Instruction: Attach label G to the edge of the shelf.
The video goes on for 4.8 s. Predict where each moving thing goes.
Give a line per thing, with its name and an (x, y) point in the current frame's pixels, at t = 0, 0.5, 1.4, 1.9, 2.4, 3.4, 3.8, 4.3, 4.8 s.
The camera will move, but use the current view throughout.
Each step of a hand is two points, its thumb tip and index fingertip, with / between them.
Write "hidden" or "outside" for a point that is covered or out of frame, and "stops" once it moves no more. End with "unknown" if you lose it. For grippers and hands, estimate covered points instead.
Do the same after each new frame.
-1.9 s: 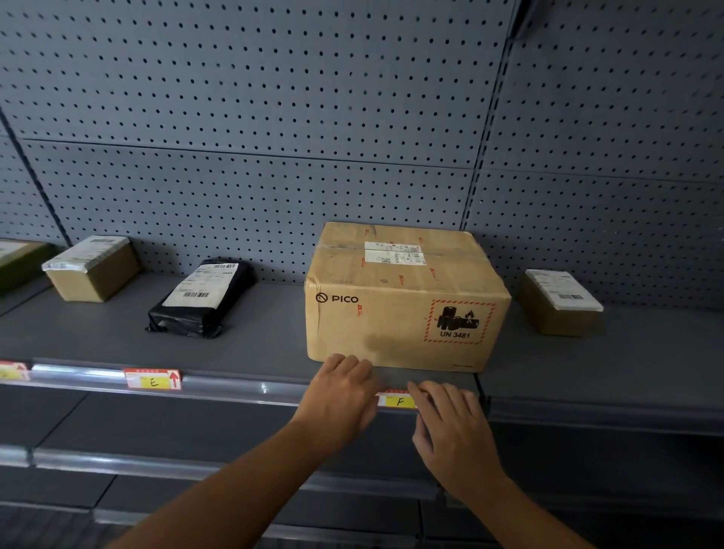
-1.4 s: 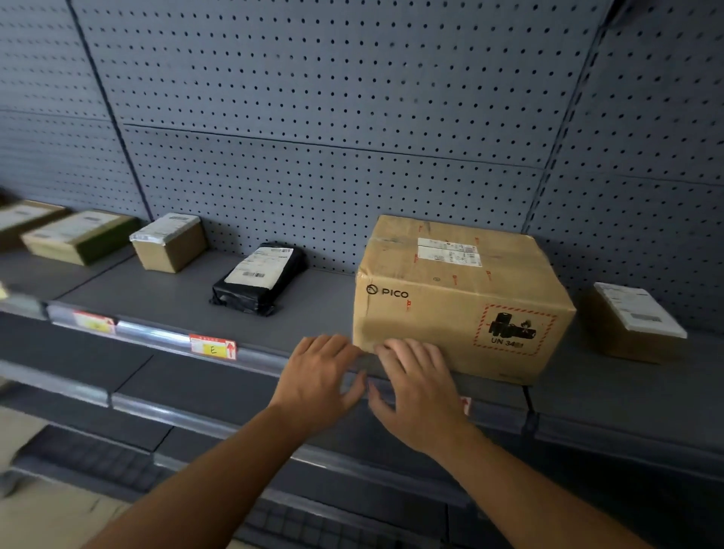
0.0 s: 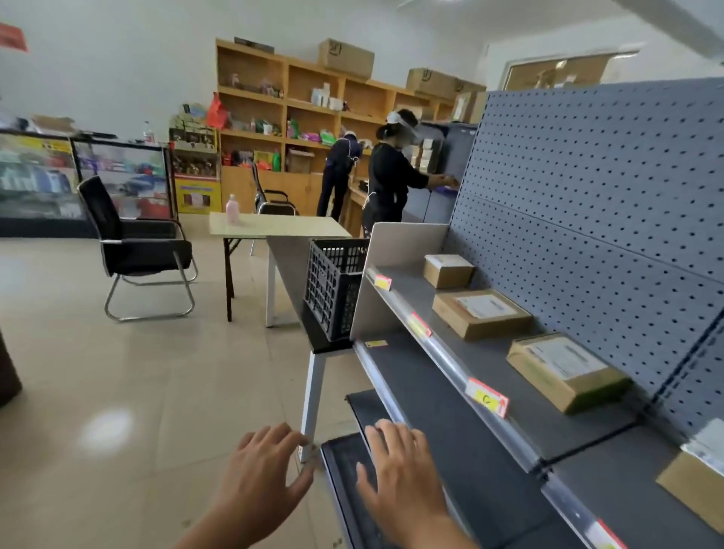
red and yellow label G: (376, 343) (376, 343) (376, 343) (376, 343) (376, 343) (376, 343) (376, 343) (378, 348) (382, 356)
left hand: (313, 467)/(306, 455) (332, 350)/(330, 344) unknown
right hand: (360, 472)/(372, 447) (358, 361)/(363, 351) unknown

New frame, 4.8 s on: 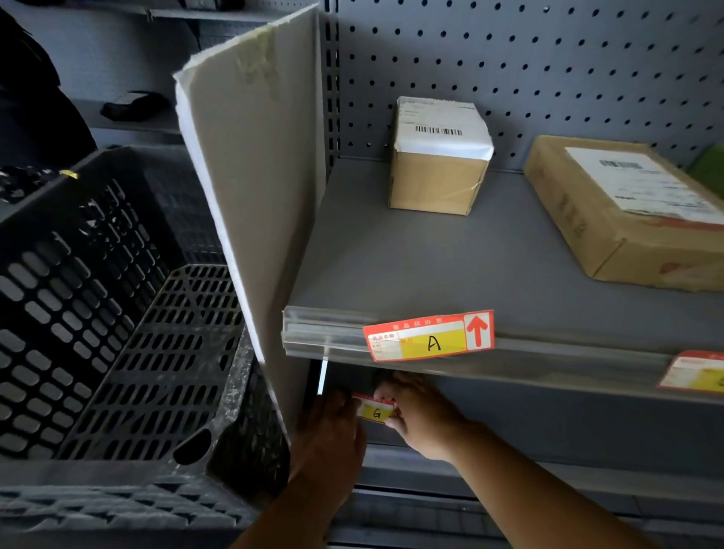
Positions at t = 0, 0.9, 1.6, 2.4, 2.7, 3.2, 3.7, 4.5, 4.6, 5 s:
red and yellow label G: (374, 409) (411, 465) outside hidden hidden hidden hidden hidden hidden hidden
left hand: (358, 438)/(356, 419) (385, 466)/(365, 466) outside unknown
right hand: (384, 417)/(375, 395) (427, 457)/(427, 449) outside outside unknown

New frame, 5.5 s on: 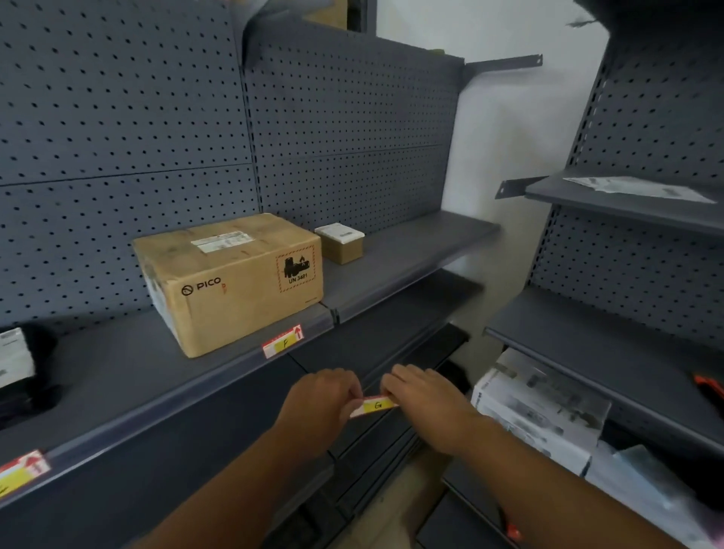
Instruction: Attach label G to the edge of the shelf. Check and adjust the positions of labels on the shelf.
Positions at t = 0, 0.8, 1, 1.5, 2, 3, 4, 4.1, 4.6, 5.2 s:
red and yellow label G: (373, 405) (384, 300) (386, 288) (378, 278) (380, 284) (381, 289) (389, 288) (389, 288) hidden hidden
left hand: (364, 397)/(361, 397) (380, 293)/(377, 292) (383, 282)/(381, 282) (372, 276)/(368, 277) (378, 276)/(374, 276) (377, 285)/(372, 277) (336, 307)/(323, 298) (308, 322)/(295, 315) outside unknown
right hand: (410, 405)/(386, 393) (403, 300)/(391, 295) (397, 285)/(390, 283) (392, 303)/(392, 287) (391, 297)/(393, 287) (387, 303)/(387, 281) (357, 300)/(355, 287) (336, 308)/(333, 296) (137, 470)/(133, 444) outside

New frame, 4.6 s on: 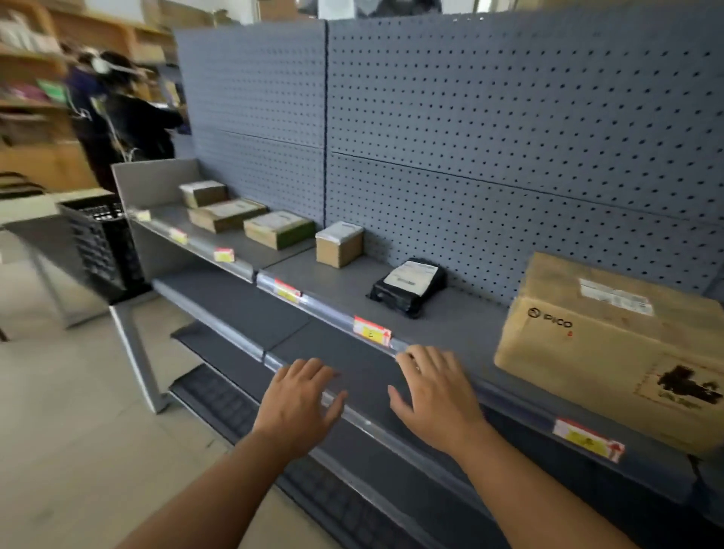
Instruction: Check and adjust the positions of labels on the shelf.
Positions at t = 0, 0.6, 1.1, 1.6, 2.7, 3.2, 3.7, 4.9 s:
left hand: (344, 394)/(337, 379) (139, 387)/(138, 377) (133, 315)/(126, 316) (38, 289)/(36, 290) (78, 216)/(82, 216) (114, 215)/(124, 210) (121, 219)/(131, 211) (134, 229)/(144, 218)
right hand: (393, 386)/(405, 371) (192, 363)/(207, 349) (180, 308)/(188, 300) (108, 289)/(113, 277) (112, 226)/(114, 219) (126, 227)/(136, 208) (130, 229)/(141, 216) (153, 242)/(164, 229)

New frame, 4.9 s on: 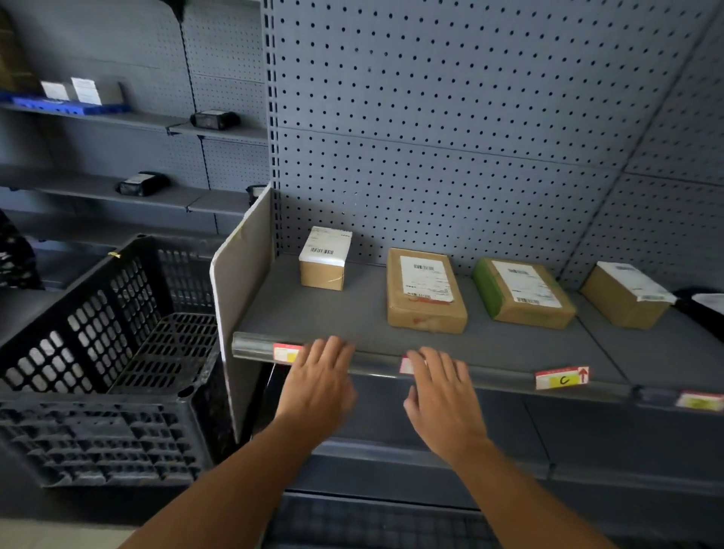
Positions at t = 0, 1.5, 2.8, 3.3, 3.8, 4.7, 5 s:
left hand: (348, 383)/(349, 350) (512, 406)/(509, 368) (551, 405)/(550, 361) (563, 410)/(556, 374) (570, 426)/(558, 380) (722, 424)/(713, 387) (715, 433)/(708, 394)
right hand: (415, 395)/(415, 360) (560, 416)/(550, 372) (579, 423)/(573, 383) (583, 420)/(576, 384) (587, 431)/(584, 381) outside outside

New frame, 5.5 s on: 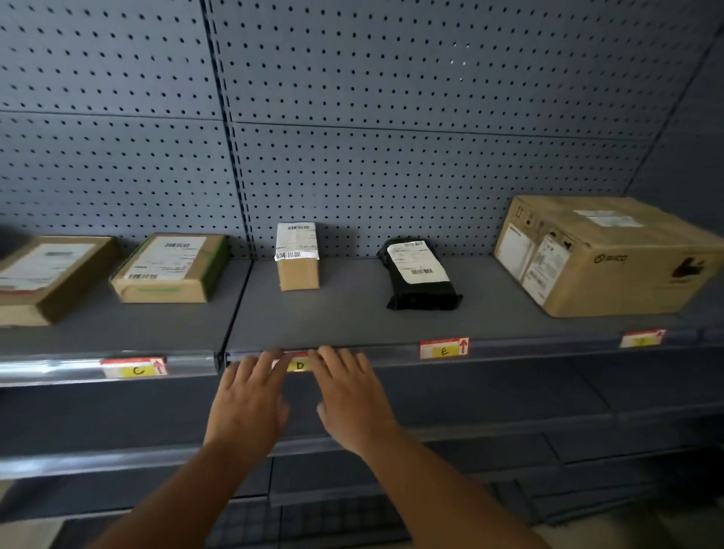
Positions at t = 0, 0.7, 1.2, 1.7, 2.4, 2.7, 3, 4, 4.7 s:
left hand: (280, 408)/(286, 359) (335, 443)/(330, 388) (440, 377)/(432, 332) (436, 372)/(431, 333) (432, 377)/(427, 337) (433, 384)/(424, 339) (491, 388)/(482, 346) (655, 366)/(641, 330) (646, 373)/(632, 336)
right hand: (322, 402)/(314, 353) (391, 424)/(385, 367) (469, 395)/(464, 340) (470, 390)/(462, 342) (468, 384)/(458, 353) (467, 387)/(456, 342) (533, 389)/(521, 347) (681, 370)/(664, 331) (677, 376)/(658, 337)

